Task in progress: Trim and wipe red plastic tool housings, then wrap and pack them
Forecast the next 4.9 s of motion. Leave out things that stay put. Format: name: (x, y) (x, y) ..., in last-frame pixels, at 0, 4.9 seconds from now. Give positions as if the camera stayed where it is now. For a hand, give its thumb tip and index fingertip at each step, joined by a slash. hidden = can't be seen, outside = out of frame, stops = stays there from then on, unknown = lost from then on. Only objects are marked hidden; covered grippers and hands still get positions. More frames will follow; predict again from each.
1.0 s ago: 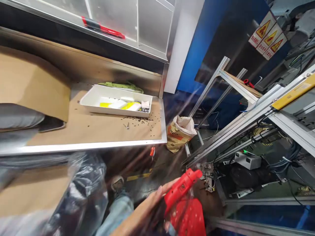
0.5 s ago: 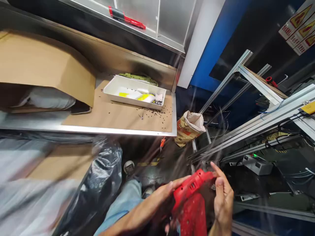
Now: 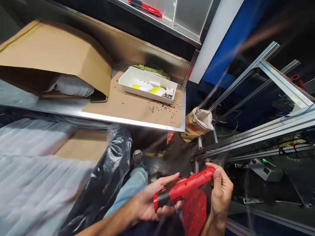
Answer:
red tool housing with black grip: (185, 188) (115, 105)
left hand: (181, 173)/(186, 197) (74, 118)/(71, 117)
right hand: (215, 170)/(205, 166) (81, 106)/(92, 106)

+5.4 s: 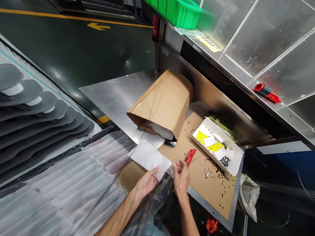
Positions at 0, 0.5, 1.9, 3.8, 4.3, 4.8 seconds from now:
red tool housing with black grip: (188, 160) (189, 163) (199, 186) (199, 192) (198, 192) (197, 199)
white foam wrapping sleeve: (150, 159) (158, 149) (181, 154) hidden (195, 176) (195, 184)
left hand: (161, 170)/(160, 166) (168, 160)/(168, 157) (187, 158)/(187, 158) unknown
right hand: (176, 165)/(179, 162) (185, 169)/(185, 177) (212, 203)/(200, 218) (212, 205)/(200, 220) (211, 205)/(194, 214) (208, 197)/(204, 200)

